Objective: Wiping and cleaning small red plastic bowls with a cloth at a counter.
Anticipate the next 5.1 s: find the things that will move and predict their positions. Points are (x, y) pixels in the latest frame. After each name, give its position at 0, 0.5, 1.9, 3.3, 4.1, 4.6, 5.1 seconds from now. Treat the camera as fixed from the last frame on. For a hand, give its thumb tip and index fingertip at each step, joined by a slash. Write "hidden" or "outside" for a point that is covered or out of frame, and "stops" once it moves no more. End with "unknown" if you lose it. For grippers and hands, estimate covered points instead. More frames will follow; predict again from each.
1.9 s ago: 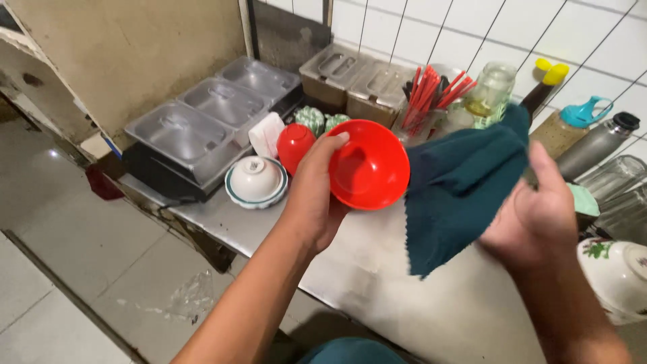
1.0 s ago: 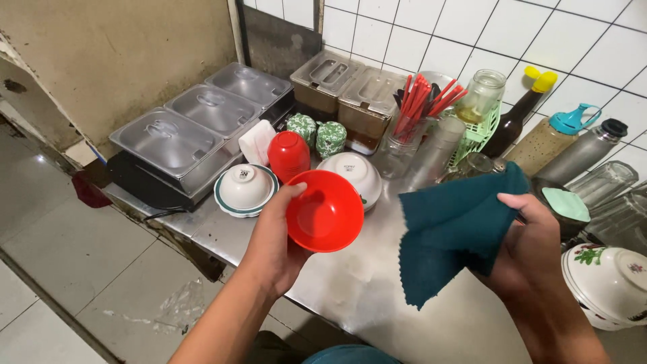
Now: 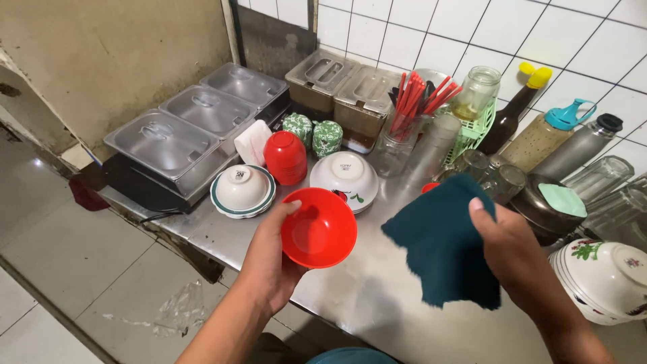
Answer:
small red plastic bowl: (316, 229) (363, 213) (436, 184) (378, 268) (394, 219) (386, 233) (379, 248)
dark teal cloth: (448, 241) (463, 239) (404, 228) (405, 269) (403, 255) (400, 265) (402, 268)
left hand: (292, 197)/(311, 199) (336, 176)/(361, 183) (356, 190)/(375, 202) (388, 210)/(363, 244) (369, 196)/(370, 201) (374, 189)/(371, 208) (387, 201)/(383, 215)
right hand: (479, 198)/(463, 211) (498, 187)/(467, 210) (429, 206)/(403, 201) (393, 247)/(394, 244) (400, 232)/(397, 218) (392, 241)/(389, 226) (391, 251)/(389, 227)

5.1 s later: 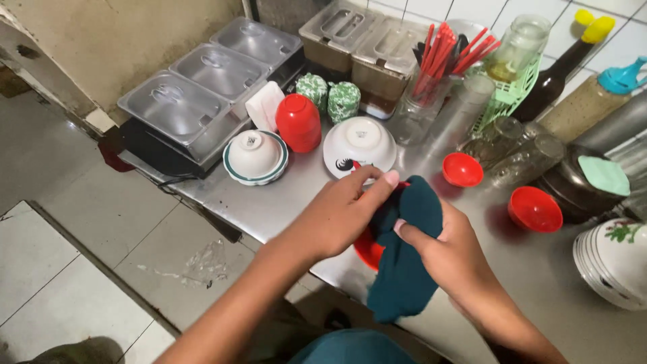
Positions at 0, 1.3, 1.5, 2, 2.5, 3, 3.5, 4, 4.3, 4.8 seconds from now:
small red plastic bowl: (382, 227) (388, 221) (393, 217) (394, 213) (398, 226) (390, 231) (414, 205) (393, 232) (406, 220) (403, 223)
dark teal cloth: (407, 248) (418, 247) (419, 239) (423, 230) (424, 246) (407, 247) (417, 247) (411, 258) (410, 254) (405, 258)
left hand: (392, 178)/(388, 191) (379, 189)/(385, 187) (390, 193)/(407, 186) (388, 196)/(382, 180) (394, 210)/(411, 205) (380, 213)/(381, 196) (393, 206)/(379, 197) (377, 222)/(369, 222) (381, 228)/(373, 220) (374, 232)/(375, 215)
right hand: (397, 230)/(395, 204) (415, 224)/(396, 213) (428, 219)/(405, 206) (429, 210)/(409, 191) (425, 224)/(414, 203) (410, 222)/(402, 229) (424, 220)/(424, 231) (406, 234)/(419, 230) (413, 230)/(419, 233) (410, 233)/(413, 235)

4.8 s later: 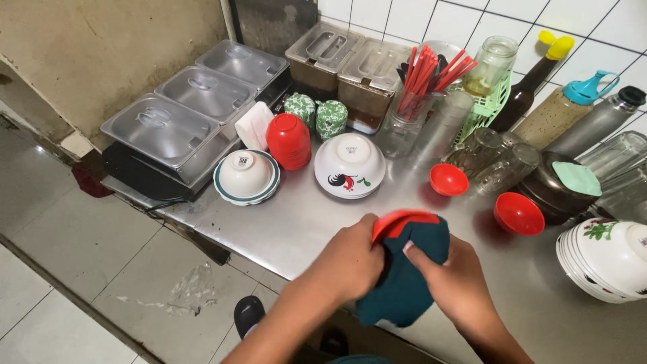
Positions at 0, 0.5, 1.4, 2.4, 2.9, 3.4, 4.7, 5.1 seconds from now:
small red plastic bowl: (402, 238) (404, 244) (405, 236) (405, 234) (402, 246) (392, 262) (404, 257) (407, 260)
dark teal cloth: (405, 271) (414, 268) (402, 277) (402, 272) (407, 275) (412, 269) (415, 282) (414, 283)
left hand: (376, 247)/(375, 230) (381, 252)/(378, 247) (378, 246)/(379, 230) (379, 243)/(383, 221) (382, 252)/(385, 235) (375, 263)/(377, 250) (390, 273)/(383, 264) (393, 276)/(385, 266)
right hand: (409, 246)/(412, 248) (417, 246)/(421, 242) (411, 245)/(409, 252) (411, 240)/(409, 237) (411, 248)/(411, 242) (412, 251)/(417, 233) (421, 256)/(415, 248) (423, 260)/(415, 247)

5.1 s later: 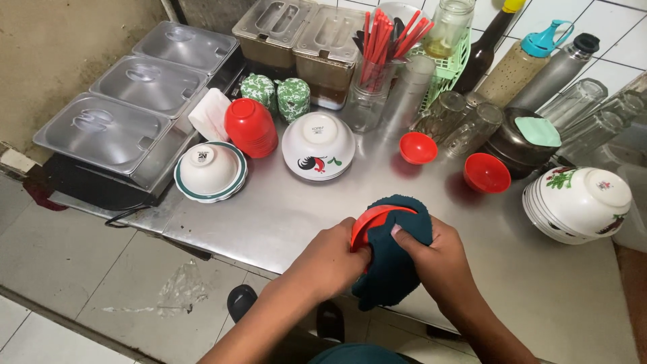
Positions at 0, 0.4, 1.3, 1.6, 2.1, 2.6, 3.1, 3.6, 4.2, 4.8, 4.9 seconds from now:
small red plastic bowl: (380, 232) (378, 233) (379, 225) (391, 206) (375, 232) (369, 238) (371, 242) (377, 241) (369, 238) (374, 228) (383, 219)
dark teal cloth: (390, 254) (391, 253) (393, 253) (394, 254) (390, 255) (389, 251) (390, 243) (393, 242) (388, 243) (391, 234) (394, 236)
left hand: (367, 250)/(360, 241) (368, 251)/(360, 246) (365, 236)/(364, 213) (370, 218)/(366, 189) (356, 228)/(367, 208) (346, 242)/(340, 240) (356, 242)/(356, 230) (358, 253)/(354, 237) (353, 254)/(352, 243) (349, 248)/(352, 236) (363, 229)/(358, 232)
right hand: (396, 229)/(388, 218) (396, 229)/(389, 221) (394, 226)/(391, 209) (396, 224)/(385, 221) (389, 232)/(390, 214) (386, 237)/(385, 217) (388, 235)/(387, 213) (391, 233)/(391, 207) (387, 234)/(388, 213) (392, 229)/(395, 213) (397, 226)/(398, 207)

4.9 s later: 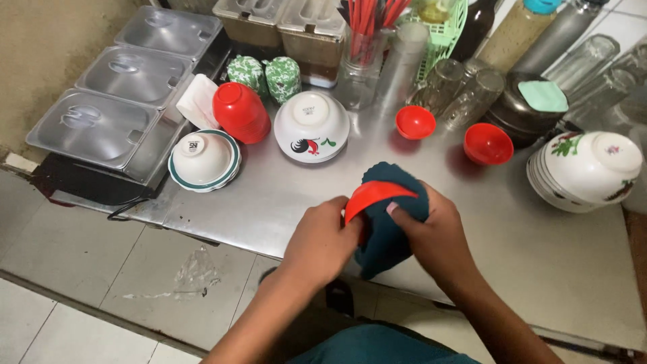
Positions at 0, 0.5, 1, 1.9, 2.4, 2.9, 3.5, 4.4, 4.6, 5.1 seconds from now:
small red plastic bowl: (377, 206) (378, 208) (367, 218) (473, 192) (465, 197) (426, 190) (420, 212) (424, 220) (416, 224) (421, 226)
dark teal cloth: (389, 222) (382, 232) (383, 219) (481, 221) (483, 220) (453, 194) (441, 226) (448, 222) (445, 230) (445, 235)
left hand: (356, 218)/(353, 221) (351, 213)/(354, 217) (345, 226)/(341, 228) (464, 208)/(452, 202) (495, 183)/(461, 188) (436, 143)/(454, 169) (428, 171)/(440, 186) (429, 168)/(430, 189) (411, 165)/(444, 195) (415, 174)/(408, 205)
right hand: (391, 212)/(393, 193) (391, 220)/(389, 203) (391, 212)/(387, 188) (483, 206)/(482, 192) (482, 201)/(476, 183) (444, 189)/(452, 161) (446, 211)/(441, 186) (440, 204)/(435, 189) (431, 211)/(423, 186) (430, 206)/(427, 191)

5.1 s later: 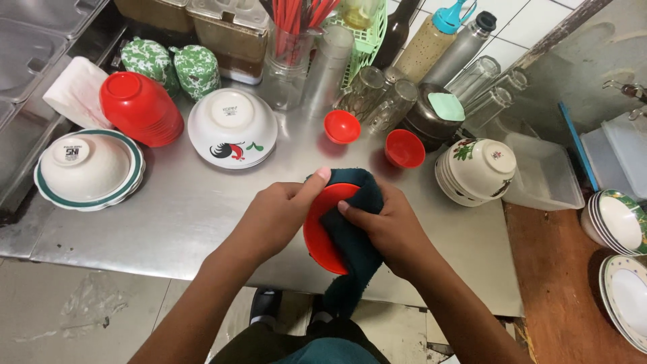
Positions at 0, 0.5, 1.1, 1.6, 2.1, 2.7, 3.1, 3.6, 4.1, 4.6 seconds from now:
small red plastic bowl: (332, 226) (346, 204) (326, 202) (338, 192) (326, 193) (315, 189) (303, 179) (306, 181) (302, 168) (311, 165)
dark teal cloth: (355, 235) (356, 230) (340, 236) (343, 222) (335, 231) (333, 220) (321, 218) (319, 215) (320, 233) (325, 226)
left hand: (323, 173)/(320, 204) (334, 215)/(333, 206) (308, 191)/(320, 209) (316, 185)/(290, 174) (318, 176)/(317, 195) (311, 165)/(315, 186) (290, 154)/(301, 185) (292, 162)/(291, 170) (304, 175)/(294, 157) (310, 187)/(295, 159)
right hand: (339, 205)/(337, 189) (360, 190)/(356, 182) (338, 212)/(327, 192) (353, 189)/(343, 185) (330, 194)/(329, 191) (332, 197)/(328, 172) (322, 190)/(318, 182) (321, 195)/(313, 166) (326, 184)/(319, 191) (327, 176)/(324, 182)

